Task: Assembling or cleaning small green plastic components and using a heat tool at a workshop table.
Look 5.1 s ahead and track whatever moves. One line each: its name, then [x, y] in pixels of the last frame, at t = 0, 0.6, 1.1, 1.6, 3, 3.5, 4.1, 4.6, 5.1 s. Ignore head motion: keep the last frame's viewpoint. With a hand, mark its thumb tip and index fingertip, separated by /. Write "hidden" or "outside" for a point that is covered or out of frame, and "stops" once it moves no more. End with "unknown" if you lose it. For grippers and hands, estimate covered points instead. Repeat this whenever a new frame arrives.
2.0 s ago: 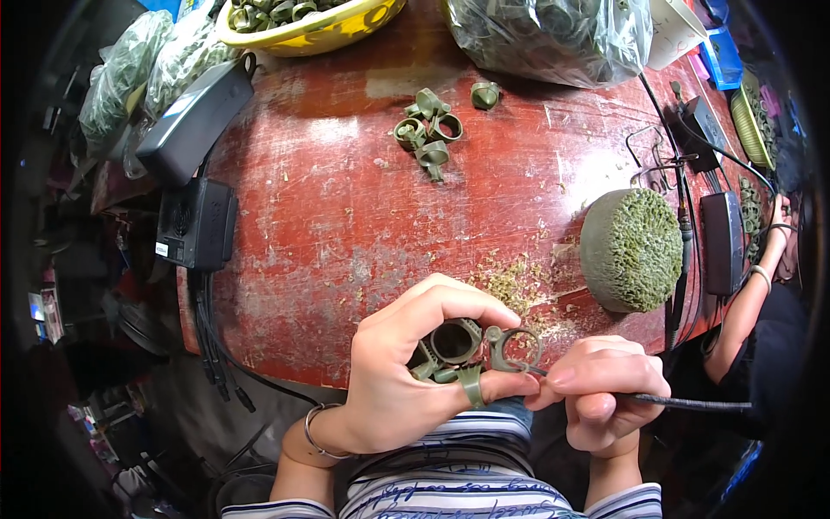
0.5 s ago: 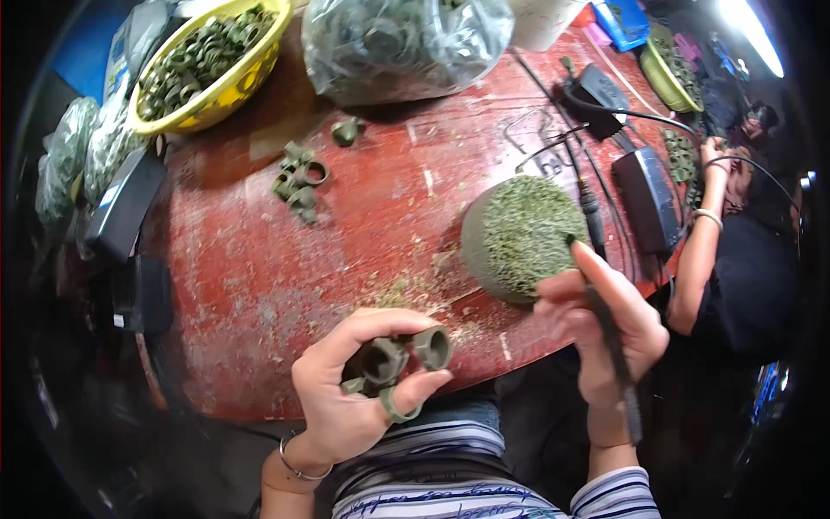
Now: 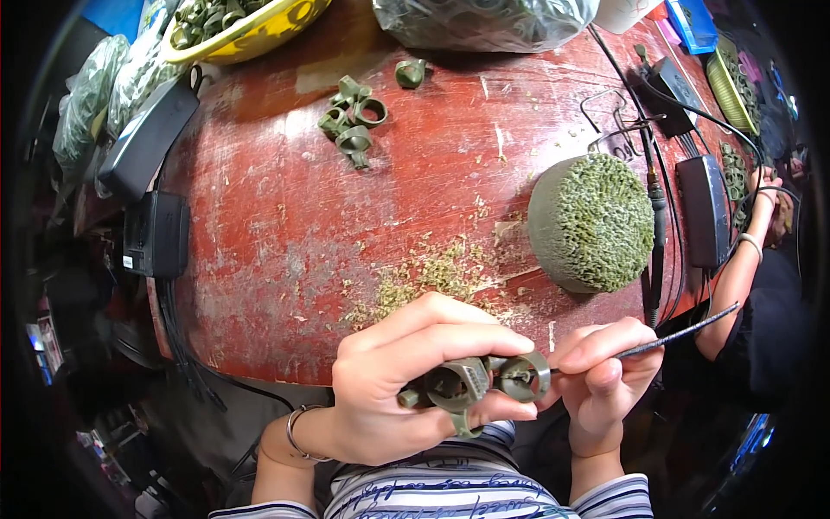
flat metal scraping blade: [635, 350] [626, 370] [640, 372] [637, 376] [656, 256] [632, 377] [620, 389] [579, 392] [582, 390]
soldering iron: [658, 208] [658, 208] [658, 208] [658, 208] [646, 191] [614, 321] [602, 344] [560, 355] [565, 347]
bunch of green plastic rings: [469, 383] [474, 386] [474, 382] [473, 388] [441, 320] [442, 313] [431, 330] [472, 348] [515, 323]
left hand: [528, 416]/[514, 345] [526, 420]/[519, 351] [525, 408]/[513, 339] [526, 418]/[517, 351] [484, 346]/[469, 288] [477, 328]/[469, 286] [488, 352]/[456, 302] [510, 352]/[509, 315] [525, 320]/[525, 304]
right hand: [592, 372]/[561, 356] [615, 400]/[564, 367] [640, 399]/[596, 366] [628, 407]/[571, 386] [637, 212]/[653, 190] [589, 345]/[627, 337] [570, 363]/[609, 356] [524, 378]/[555, 359] [536, 369]/[559, 351]

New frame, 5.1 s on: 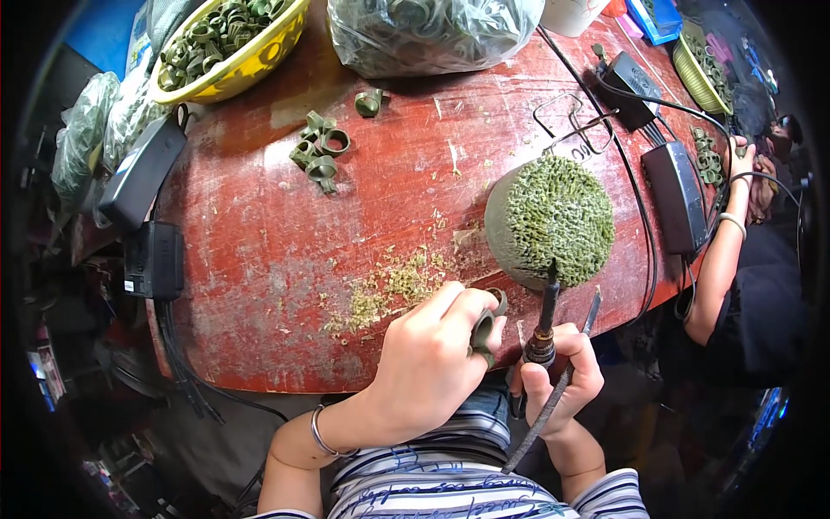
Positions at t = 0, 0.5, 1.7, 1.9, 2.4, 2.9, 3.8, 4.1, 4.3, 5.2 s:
flat metal scraping blade: [562, 385] [541, 397] [531, 398] [530, 398] [526, 399] [525, 398] [526, 399] [526, 399] [525, 399] [570, 391]
soldering iron: [541, 345] [512, 368] [496, 371] [494, 371] [489, 371] [487, 370] [491, 371] [493, 372] [489, 372] [554, 348]
bunch of green plastic rings: [485, 324] [389, 331] [375, 325] [373, 327] [373, 325] [370, 323] [370, 322] [370, 322] [368, 323] [380, 355]
left hand: [495, 321]/[492, 305] [423, 325]/[430, 324] [404, 307]/[409, 331] [404, 307]/[411, 327] [403, 306]/[411, 327] [402, 305]/[411, 324] [399, 302]/[410, 325] [401, 302]/[410, 326] [399, 302]/[409, 326] [408, 361]/[434, 346]
right hand: [512, 368]/[536, 350] [480, 395]/[512, 365] [466, 396]/[511, 379] [464, 396]/[510, 380] [459, 398]/[508, 379] [457, 398]/[505, 379] [458, 400]/[505, 375] [459, 400]/[504, 376] [458, 400]/[502, 375] [529, 367]/[560, 360]

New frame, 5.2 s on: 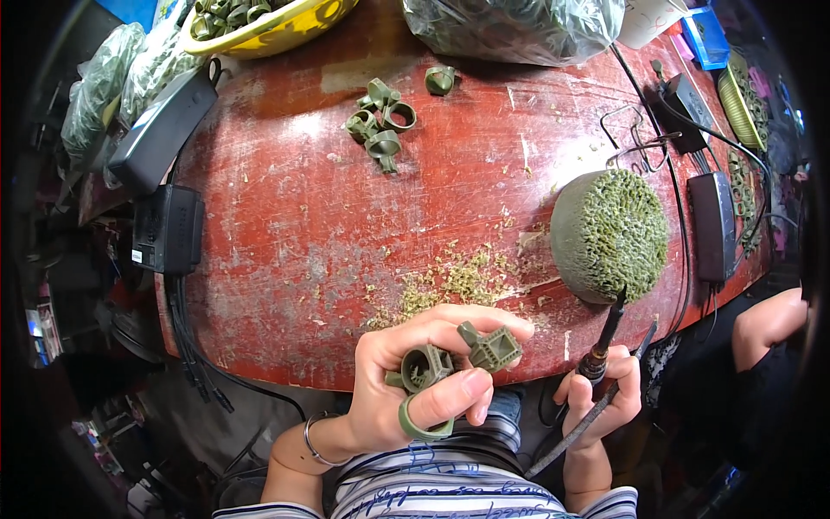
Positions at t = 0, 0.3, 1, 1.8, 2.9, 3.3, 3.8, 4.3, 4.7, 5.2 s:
flat metal scraping blade: [600, 405] [609, 397] [613, 393] [574, 412] [570, 411] [569, 411] [568, 410] [618, 399] [621, 396] [608, 410]
soldering iron: [594, 362] [608, 349] [615, 345] [549, 383] [544, 380] [544, 379] [544, 379] [618, 347] [619, 344] [594, 372]
bunch of green plastic rings: [441, 363] [439, 352] [456, 341] [455, 328] [453, 329] [452, 330] [450, 327] [460, 323] [464, 323] [469, 323]
left hand: [478, 375]/[496, 356] [487, 371]/[477, 340] [509, 359]/[488, 302] [499, 341]/[495, 282] unknown
right hand: [567, 378]/[593, 373] [574, 362]/[606, 365] [573, 364]/[606, 369] [508, 410]/[550, 387] [506, 409]/[549, 385] [506, 408]/[549, 385] [506, 408]/[548, 384] [579, 369]/[612, 373] [579, 370]/[612, 374] [553, 397]/[591, 386]

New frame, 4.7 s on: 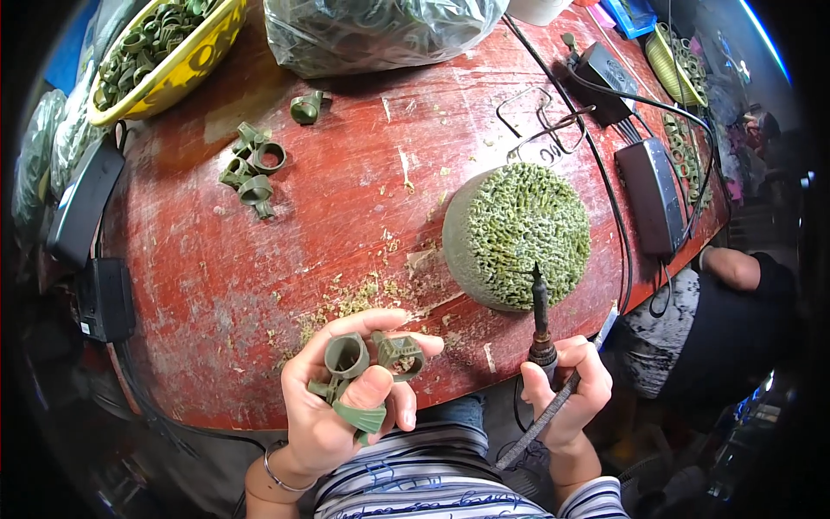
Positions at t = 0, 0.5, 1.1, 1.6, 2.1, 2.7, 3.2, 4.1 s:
flat metal scraping blade: [567, 391] [553, 408] [521, 408] [520, 407] [525, 409] [522, 410] [617, 330] [418, 457]
soldering iron: [542, 349] [525, 380] [488, 389] [489, 388] [502, 388] [493, 396] [616, 227] [614, 251]
bunch of green plastic rings: [360, 358] [367, 356] [366, 355] [365, 354] [368, 360] [369, 367] [350, 366] [229, 454]
right hand: [515, 371]/[552, 370] [491, 403]/[531, 386] [453, 415]/[492, 390] [453, 413]/[492, 389] [464, 417]/[497, 387] [456, 419]/[491, 386] [589, 258]/[608, 259] [317, 434]/[305, 399]

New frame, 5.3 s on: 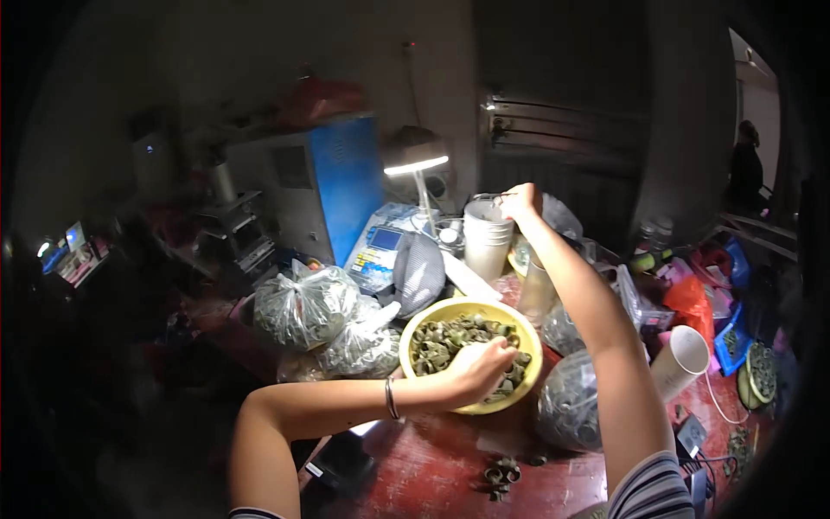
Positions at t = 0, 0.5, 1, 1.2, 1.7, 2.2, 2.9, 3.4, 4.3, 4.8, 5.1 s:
flat metal scraping blade: [508, 196] [576, 342] [626, 442] [670, 475] outside outside hidden hidden hidden outside outside
green plastic ring: [537, 459] [537, 459] [537, 459] [537, 459] [541, 491] outside outside outside outside outside outside
left hand: [494, 369]/[502, 358] [480, 360]/[478, 357] [538, 473]/[544, 468] [502, 475]/[510, 455] [531, 492]/[530, 486] outside unknown
right hand: [502, 195]/[501, 205] [527, 311]/[508, 353] [597, 445]/[581, 450] [659, 461]/[629, 475] outside outside unknown

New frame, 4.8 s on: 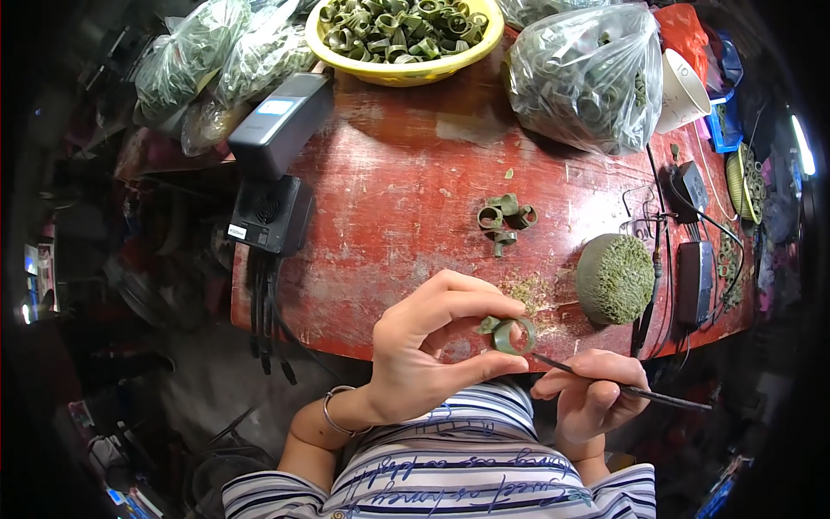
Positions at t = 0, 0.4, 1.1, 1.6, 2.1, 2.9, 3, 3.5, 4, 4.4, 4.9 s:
flat metal scraping blade: [620, 387] [596, 336] [637, 376] [647, 357] [647, 357] [650, 336] [645, 335] [632, 361] [537, 308] [591, 352] [634, 381]
green plastic ring: [512, 335] [469, 304] [562, 363] [568, 372] [575, 373] [587, 369] [581, 363] [506, 290] [459, 298] [488, 331] [502, 340]
green plastic ring: [502, 240] [502, 240] [502, 240] [502, 240] [502, 240] [502, 240] [502, 240] [502, 240] [514, 281] [545, 308] [548, 333]
left hand: [514, 360]/[518, 301] [473, 326]/[477, 275] [550, 385]/[572, 333] [559, 392]/[576, 343] [562, 382]/[578, 344] [569, 382]/[593, 344] [569, 376]/[589, 338] [512, 306]/[507, 263] [501, 294]/[500, 251] [537, 342]/[543, 291] [544, 356]/[554, 306]
right hand: [600, 385]/[576, 358] [567, 306]/[558, 276] [654, 388]/[599, 369] [668, 369]/[612, 360] [661, 366]/[613, 356] [666, 340]/[629, 353] [662, 337]/[620, 348] [637, 378]/[618, 348] [523, 275]/[528, 261] [539, 330]/[552, 319] [587, 376]/[583, 347]

